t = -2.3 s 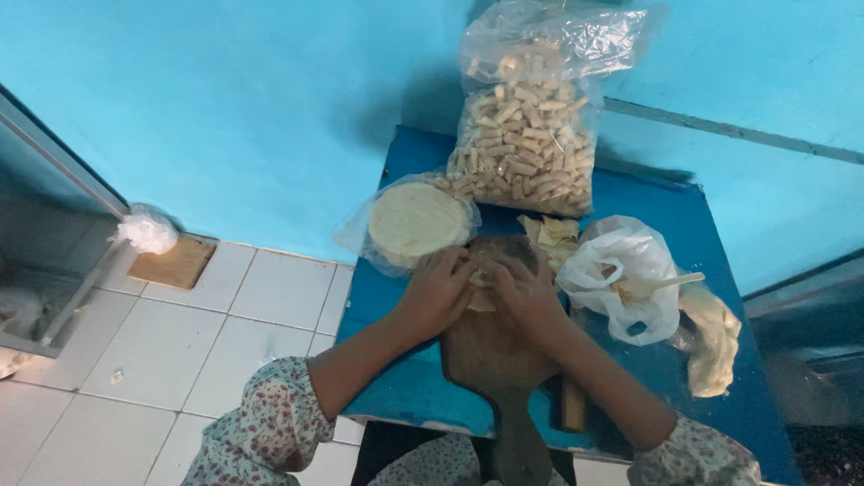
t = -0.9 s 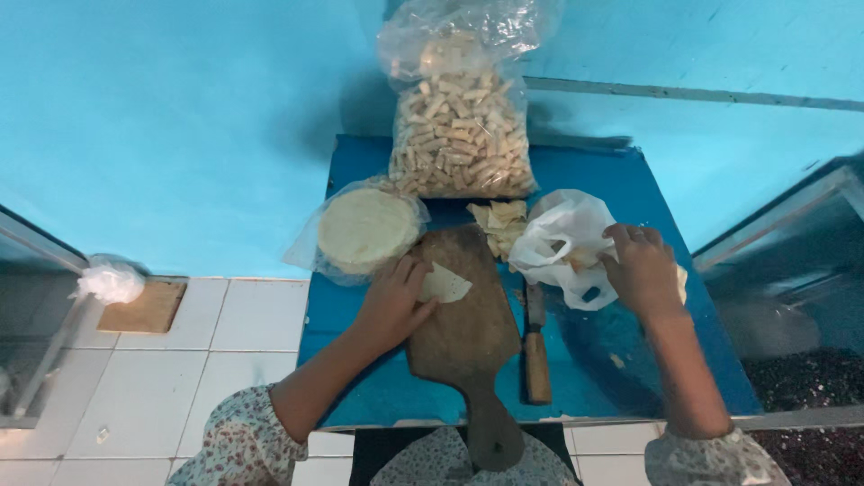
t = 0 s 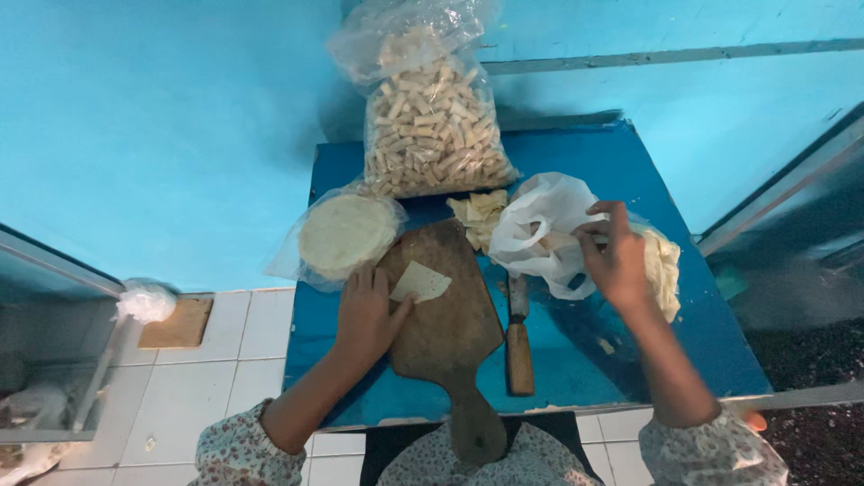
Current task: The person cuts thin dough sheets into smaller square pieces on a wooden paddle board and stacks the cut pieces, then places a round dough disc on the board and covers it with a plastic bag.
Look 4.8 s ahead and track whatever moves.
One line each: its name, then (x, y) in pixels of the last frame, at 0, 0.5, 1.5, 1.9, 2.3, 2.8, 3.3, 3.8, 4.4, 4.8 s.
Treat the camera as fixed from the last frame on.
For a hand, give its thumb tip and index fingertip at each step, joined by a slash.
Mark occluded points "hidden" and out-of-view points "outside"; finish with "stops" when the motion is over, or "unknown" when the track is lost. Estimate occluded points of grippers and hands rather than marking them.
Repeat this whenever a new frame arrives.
small plastic spoon: (567, 239) (563, 237) (523, 251) (438, 280) (435, 284) (563, 243) hidden hidden hidden hidden
left hand: (410, 295)/(386, 278) (410, 302)/(394, 281) (403, 291)/(382, 252) (402, 296)/(380, 250) (392, 286)/(379, 247) (400, 294)/(385, 247) (409, 294)/(400, 250) (402, 284)/(392, 256) (410, 292)/(405, 256) (413, 293)/(398, 254)
right hand: (581, 233)/(597, 210) (580, 234)/(593, 210) (554, 243)/(569, 211) (459, 275)/(463, 252) (467, 290)/(462, 277) (583, 220)/(595, 186) (444, 297)/(443, 269) (434, 288)/(434, 248) (442, 287)/(440, 251) (454, 241)/(483, 167)

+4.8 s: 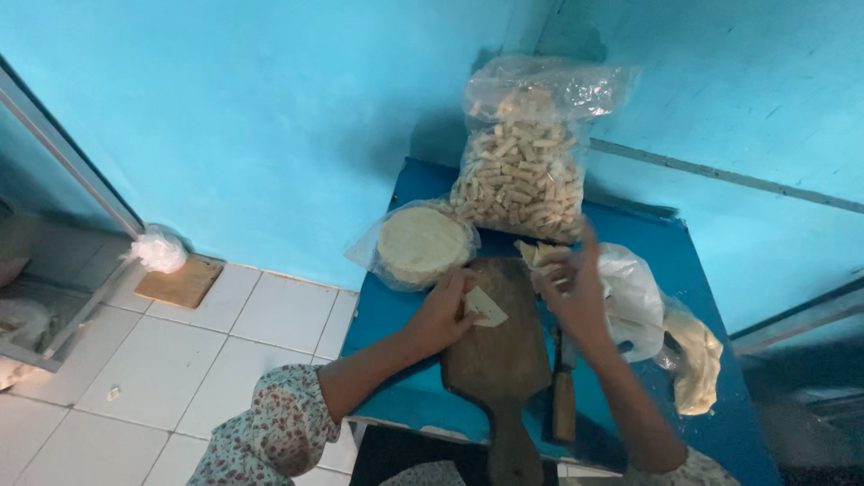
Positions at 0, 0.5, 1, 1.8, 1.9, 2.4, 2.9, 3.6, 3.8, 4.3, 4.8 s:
right hand: (534, 278)/(585, 222) (503, 324)/(519, 271) (494, 319)/(507, 273) (491, 322)/(486, 283) (493, 322)/(486, 283) (489, 325)/(503, 279) (499, 317)/(512, 272) (485, 324)/(496, 274) (489, 327)/(486, 285) (488, 319)/(494, 280) (484, 321)/(487, 290)

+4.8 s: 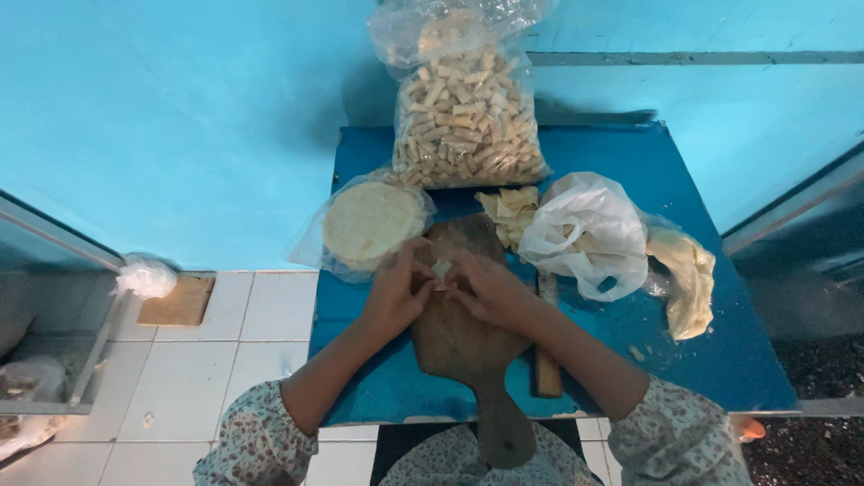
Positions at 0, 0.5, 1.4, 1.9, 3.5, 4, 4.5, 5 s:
small dough wrapper piece: (441, 273) (443, 272) (443, 266) (447, 266) (443, 265) (442, 265) (443, 257) (450, 251)
left hand: (433, 284)/(427, 243) (438, 287)/(431, 267) (435, 284)/(438, 269) (432, 283)/(437, 263) unknown
right hand: (452, 293)/(448, 260) (458, 282)/(453, 244) (454, 283)/(449, 266) (462, 286)/(448, 259) (470, 293)/(451, 257) (472, 293)/(451, 259) (464, 306)/(449, 269) (510, 249)/(513, 208)

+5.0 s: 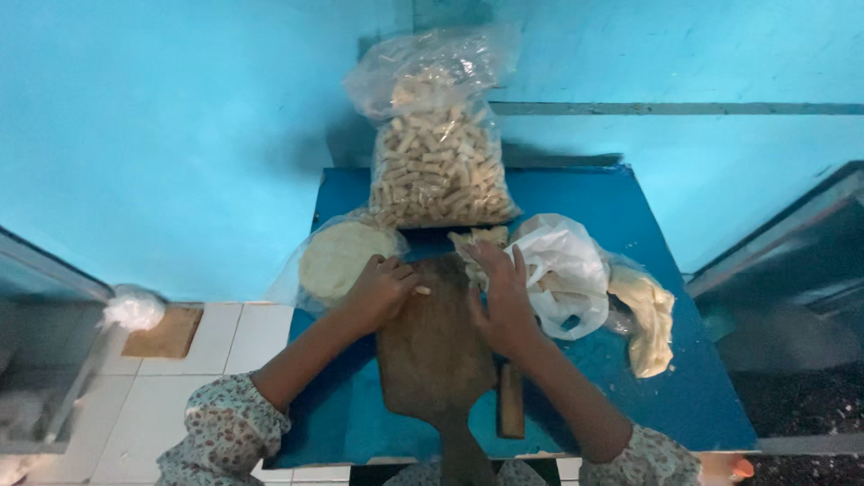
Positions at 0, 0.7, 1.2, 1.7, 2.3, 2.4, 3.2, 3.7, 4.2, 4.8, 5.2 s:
clear bag of round dough sheets: (344, 259) (344, 259) (344, 259) (351, 262) (375, 255) (380, 292) (371, 312) (359, 252) (369, 302) (364, 311) (381, 291)
left hand: (414, 292)/(419, 280) (393, 178)/(385, 152) (335, 241)/(299, 239) (317, 243)/(297, 241) (349, 293)/(361, 261) (360, 327)/(387, 301) (342, 231)/(336, 235) (367, 292)/(377, 268) (417, 388)/(398, 343) (394, 350)/(381, 346) (351, 332)/(340, 300)
right hand: (474, 289)/(476, 251) (484, 285)/(495, 250) (481, 286)/(503, 232) (707, 385)/(599, 249) (828, 439)/(746, 405) (821, 437)/(744, 406) (764, 427)/(708, 399) (747, 439)/(688, 420) (747, 442)/(662, 425) (478, 403)/(450, 383) (407, 336)/(388, 321)

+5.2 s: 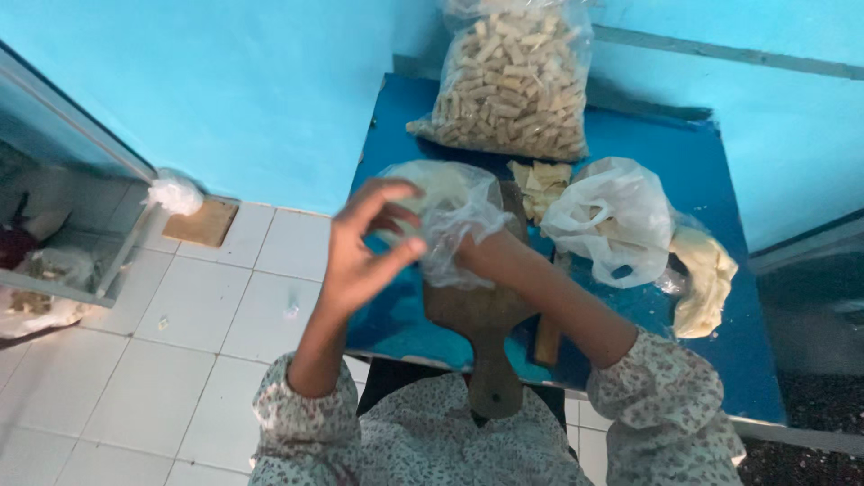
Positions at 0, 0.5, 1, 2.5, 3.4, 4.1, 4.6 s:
left hand: (417, 230)/(410, 197) (368, 173)/(375, 174) (355, 167)/(370, 171) outside (394, 229)/(365, 178) (405, 219)/(360, 174) (415, 219)/(357, 172)
right hand: (451, 255)/(435, 238) (437, 242)/(415, 215) (434, 234)/(412, 209) (409, 235)/(399, 196) (401, 217)/(381, 180) (418, 228)/(411, 193) (447, 215)/(440, 192)

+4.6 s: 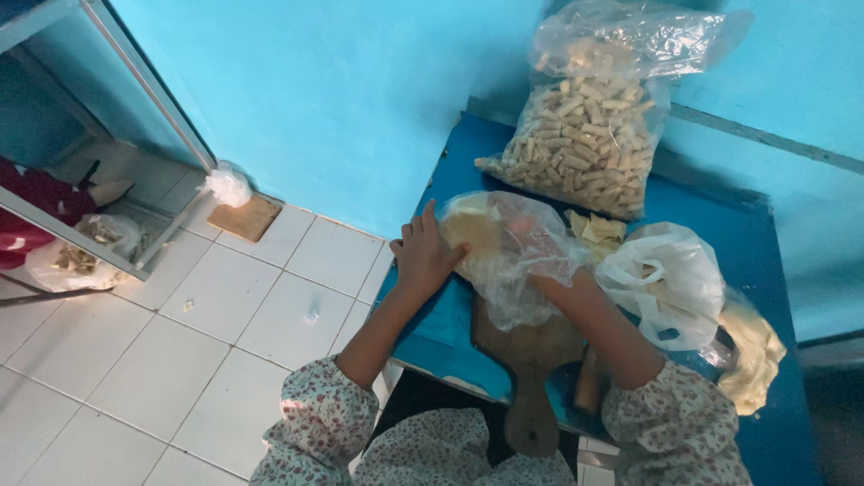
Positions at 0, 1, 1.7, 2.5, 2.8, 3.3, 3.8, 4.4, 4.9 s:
left hand: (474, 246)/(429, 195) (453, 245)/(446, 213) (451, 242)/(444, 209) (448, 242)/(443, 211) (436, 233)/(432, 208) (463, 242)/(441, 206) (481, 258)/(446, 201) (490, 247)/(437, 189) (471, 241)/(441, 189)
right hand: (504, 249)/(501, 226) (525, 244)/(514, 220) (505, 263)/(494, 245) (502, 272)/(499, 251) (493, 261)/(485, 230) (508, 245)/(496, 214) (512, 259)/(502, 230) (504, 242)/(502, 209) (485, 256)/(481, 211)

